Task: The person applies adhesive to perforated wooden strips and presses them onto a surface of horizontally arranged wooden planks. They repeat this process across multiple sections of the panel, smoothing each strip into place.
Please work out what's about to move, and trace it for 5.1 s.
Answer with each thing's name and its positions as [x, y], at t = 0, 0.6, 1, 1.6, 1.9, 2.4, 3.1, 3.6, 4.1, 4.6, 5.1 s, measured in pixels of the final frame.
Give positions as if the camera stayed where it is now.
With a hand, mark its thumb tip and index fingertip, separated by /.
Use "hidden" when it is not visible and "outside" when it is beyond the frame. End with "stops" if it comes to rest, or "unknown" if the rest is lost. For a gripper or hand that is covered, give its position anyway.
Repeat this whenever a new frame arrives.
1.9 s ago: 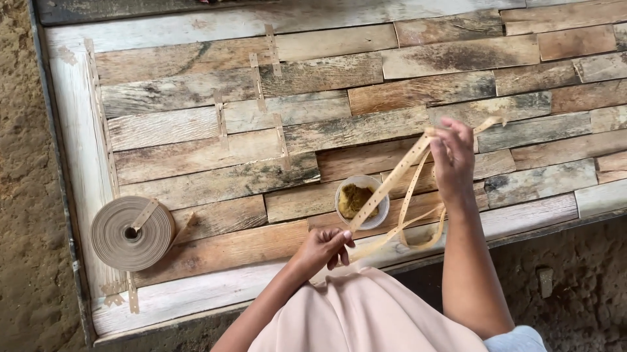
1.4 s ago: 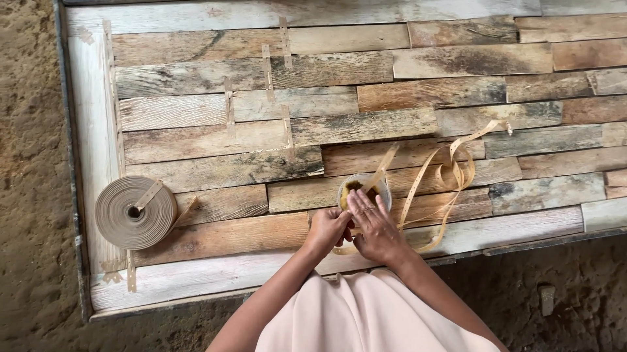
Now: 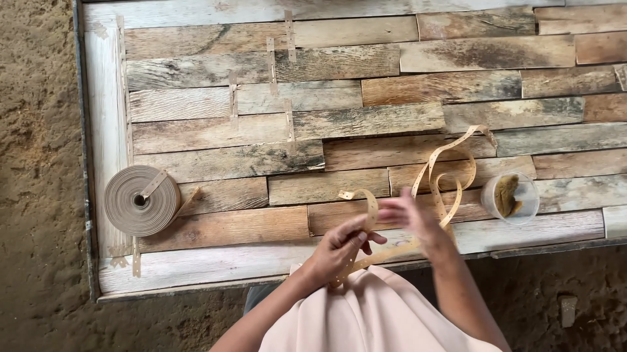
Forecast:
long perforated paper tape strip: [431, 207] [410, 188] [409, 180] [411, 169] [411, 152] [420, 171] [419, 180] [417, 181] [421, 185] stops
left hand: [365, 234]/[374, 212] [306, 157]/[307, 135] [309, 149]/[311, 125] [307, 146]/[306, 135] [304, 143]/[305, 136] [304, 144]/[313, 126] [300, 155]/[325, 129] [299, 151]/[324, 131] [301, 152]/[325, 131] [325, 145]/[327, 128] [329, 167]/[328, 126]
right hand: [409, 187]/[389, 197] [461, 210]/[452, 208] [437, 206]/[422, 208] [346, 137]/[342, 141] [357, 123]/[353, 127] [322, 139]/[320, 147] [316, 167]/[320, 160] [323, 170]/[324, 177] [324, 176]/[323, 184] [323, 178]/[322, 188] [326, 182]/[327, 191]

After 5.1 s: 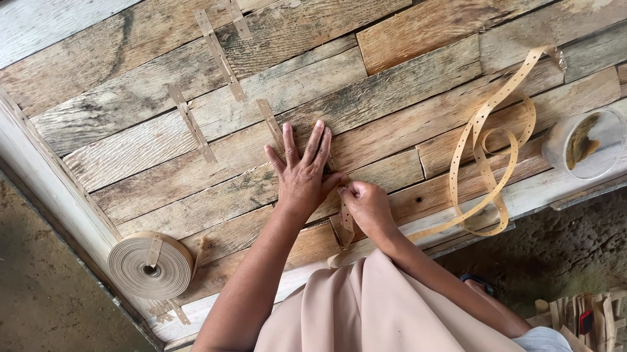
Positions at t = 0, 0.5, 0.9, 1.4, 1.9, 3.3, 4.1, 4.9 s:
long perforated paper tape strip: [474, 186] [474, 186] [473, 185] [468, 175] [467, 179] [482, 154] [483, 159] [480, 169]
left hand: [344, 181]/[329, 131] [343, 193]/[328, 131] [343, 191]/[316, 130] [342, 191]/[316, 131] [343, 194]/[319, 130] [365, 92]/[352, 53] [366, 101]/[353, 65] [355, 102]/[346, 66]
right hand: [344, 190]/[347, 199] [343, 197]/[344, 205] [334, 149]/[367, 131] [310, 125]/[343, 106] [328, 169]/[350, 137] [338, 169]/[354, 170] [338, 169]/[354, 170] [335, 182]/[352, 172]

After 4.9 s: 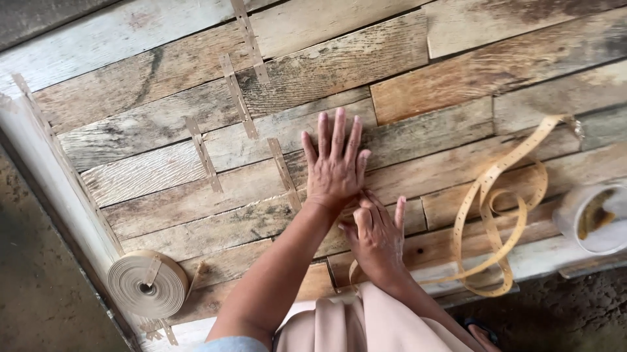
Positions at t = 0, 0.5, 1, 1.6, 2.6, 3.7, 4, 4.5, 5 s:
long perforated paper tape strip: [485, 235] [491, 252] [484, 286] [486, 257] [489, 296] [476, 304] outside outside outside
clear plastic cup with sponge: [595, 218] [595, 218] [595, 218] [594, 215] [420, 265] [410, 220] [408, 233] [404, 229] [404, 229]
left hand: [366, 151]/[360, 117] [299, 208]/[297, 176] [423, 319]/[420, 268] [479, 333]/[480, 318] [416, 349]/[425, 348] outside outside outside [238, 310]/[251, 296]
right hand: [338, 224]/[355, 219] [350, 234]/[358, 219] [451, 319]/[451, 312] [606, 238]/outside [548, 246]/[554, 240] [404, 261]/[385, 234] [413, 268]/[390, 243] outside [299, 329]/[301, 319]

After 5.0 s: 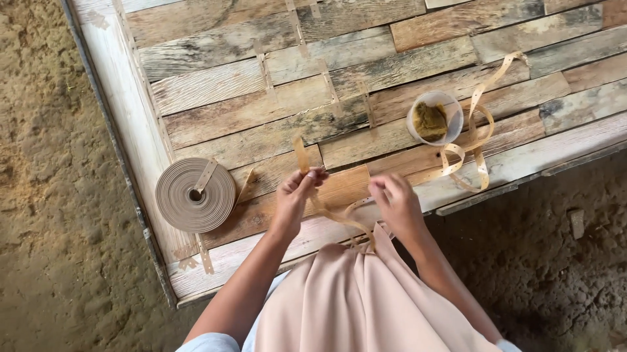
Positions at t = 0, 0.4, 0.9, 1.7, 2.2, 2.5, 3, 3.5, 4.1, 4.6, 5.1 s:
long perforated paper tape strip: [451, 171] [451, 164] [450, 153] [454, 162] stops
left hand: [313, 171]/[320, 167] [308, 166]/[313, 163] [334, 133]/[339, 125] [319, 137]/[319, 129] [321, 134]/[320, 128] [322, 133]/[322, 127] [313, 134]/[315, 126] [326, 144]/[322, 127] [325, 147]/[321, 129] [327, 151]/[323, 128] [330, 162]/[322, 129]
right hand: [367, 188]/[366, 185] [328, 163]/[332, 153] [322, 154]/[324, 154] [329, 176]/[334, 178] [329, 184]/[336, 191] [329, 185]/[338, 191] [327, 182]/[335, 190] [329, 183]/[335, 186] [331, 181]/[339, 184] [332, 183]/[327, 194] [332, 186]/[329, 196]

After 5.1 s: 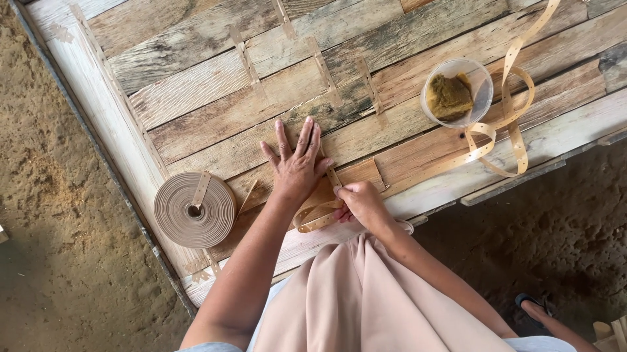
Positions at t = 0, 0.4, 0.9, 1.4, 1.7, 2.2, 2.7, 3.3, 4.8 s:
long perforated paper tape strip: [480, 152] [479, 150] [477, 148] [478, 163] [482, 163] [482, 164] [485, 163] [484, 160] [478, 138]
left hand: [331, 164]/[318, 127] [338, 175]/[318, 126] [340, 181]/[318, 126] [338, 182]/[316, 127] [339, 182]/[318, 126] [338, 185]/[318, 126] [339, 186]/[318, 127] [338, 187]/[317, 126] [340, 187]/[297, 127]
right hand: [336, 192]/[333, 202] [335, 192]/[331, 201] [338, 192]/[345, 208] [408, 201]/[401, 197] [383, 195]/[383, 186] [341, 197]/[352, 198] [345, 197]/[352, 193] [324, 201]/[326, 204] [313, 162]/[336, 123]

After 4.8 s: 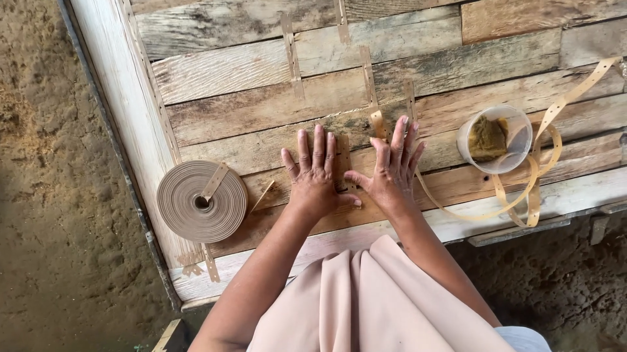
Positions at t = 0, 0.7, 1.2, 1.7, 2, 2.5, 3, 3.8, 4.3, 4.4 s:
long perforated paper tape strip: [519, 196] [528, 205] [555, 177] [565, 178] [569, 190] [581, 184] [600, 142] [579, 157] [600, 230] outside
clear plastic cup with sponge: [495, 140] [495, 140] [495, 140] [495, 140] [495, 140] [495, 140] [495, 140] [503, 140] [496, 139] [515, 151]
left hand: [361, 208]/[331, 138] [342, 168]/[330, 138] [394, 132]/[386, 98] [391, 131]/[390, 97] [463, 218]/[460, 150] [438, 218]/[451, 219] [499, 182]/[494, 188] [478, 164]/[474, 172] outside/[613, 296] [586, 272]/[593, 253]
right hand: [340, 178]/[372, 143] [375, 218]/[407, 204] [448, 193]/[464, 201] [476, 174]/[476, 169] [497, 204]/[487, 196] outside outside [489, 188]/[501, 155] [488, 174]/[489, 137] [524, 186]/[523, 149]

